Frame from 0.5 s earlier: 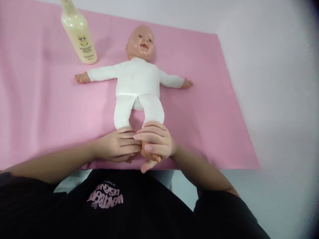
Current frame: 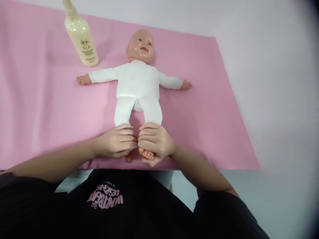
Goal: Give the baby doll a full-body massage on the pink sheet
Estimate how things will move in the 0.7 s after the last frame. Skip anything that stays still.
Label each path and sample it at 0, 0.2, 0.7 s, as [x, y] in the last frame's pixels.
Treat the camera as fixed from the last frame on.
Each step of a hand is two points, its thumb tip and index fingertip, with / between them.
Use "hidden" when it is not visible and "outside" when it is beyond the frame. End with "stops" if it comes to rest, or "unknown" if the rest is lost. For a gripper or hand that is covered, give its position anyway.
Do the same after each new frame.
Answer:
left hand: [134, 149]/[136, 150] [134, 151]/[135, 151] [128, 130]/[134, 135]
right hand: [138, 160]/[141, 150] [139, 150]/[139, 153] [129, 152]/[135, 150]

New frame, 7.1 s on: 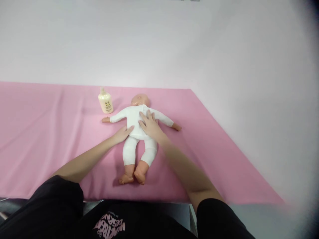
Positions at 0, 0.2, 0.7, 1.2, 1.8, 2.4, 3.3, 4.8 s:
left hand: [135, 124]/[136, 125] [133, 128]/[129, 136] [111, 91]/[101, 82] [148, 117]/[149, 110] [144, 128]/[149, 124] [140, 118]/[146, 117] [135, 113]/[132, 108] [137, 112]/[140, 107]
right hand: [139, 122]/[140, 113] [131, 134]/[128, 124] [135, 138]/[130, 132] [135, 127]/[130, 126] [140, 123]/[135, 115] [144, 119]/[148, 111] [155, 116]/[157, 112] [137, 128]/[135, 134]

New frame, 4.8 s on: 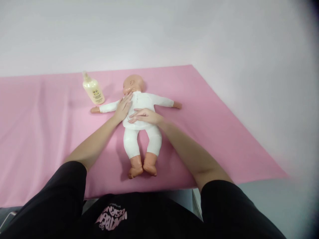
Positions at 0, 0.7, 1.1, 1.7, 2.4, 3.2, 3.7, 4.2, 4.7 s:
left hand: [130, 100]/[134, 94] [142, 110]/[145, 103] [150, 122]/[154, 114] [150, 124]/[151, 124] [140, 106]/[137, 117] [129, 102]/[125, 96] [118, 101]/[117, 103] [118, 101]/[116, 103] [129, 102]/[125, 97]
right hand: [132, 119]/[131, 124] [143, 101]/[144, 112] [149, 100]/[145, 97] [137, 109]/[131, 108] [134, 118]/[129, 106] [152, 102]/[151, 95] [159, 100]/[160, 98] [161, 99]/[161, 99] [150, 102]/[150, 95]

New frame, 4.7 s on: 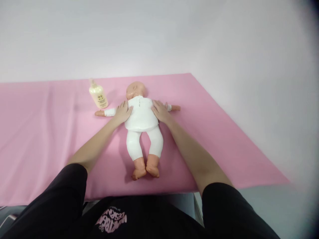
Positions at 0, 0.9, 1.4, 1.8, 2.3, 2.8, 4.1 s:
left hand: [131, 106]/[127, 101] [140, 126]/[139, 125] [139, 124]/[141, 122] unknown
right hand: [152, 106]/[151, 101] [147, 123]/[143, 123] [144, 122]/[142, 122] [143, 119]/[141, 122] [146, 121]/[142, 124] [145, 116]/[143, 119] [144, 108]/[141, 106]

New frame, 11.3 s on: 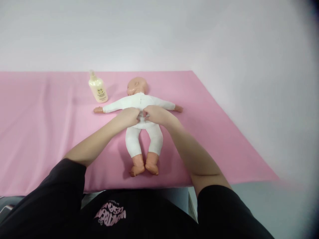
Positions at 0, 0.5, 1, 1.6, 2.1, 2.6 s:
left hand: [137, 119]/[139, 117] [141, 112]/[139, 113] [140, 109]/[141, 107] [140, 108]/[140, 101] [140, 107]/[139, 99] [138, 105]/[138, 99]

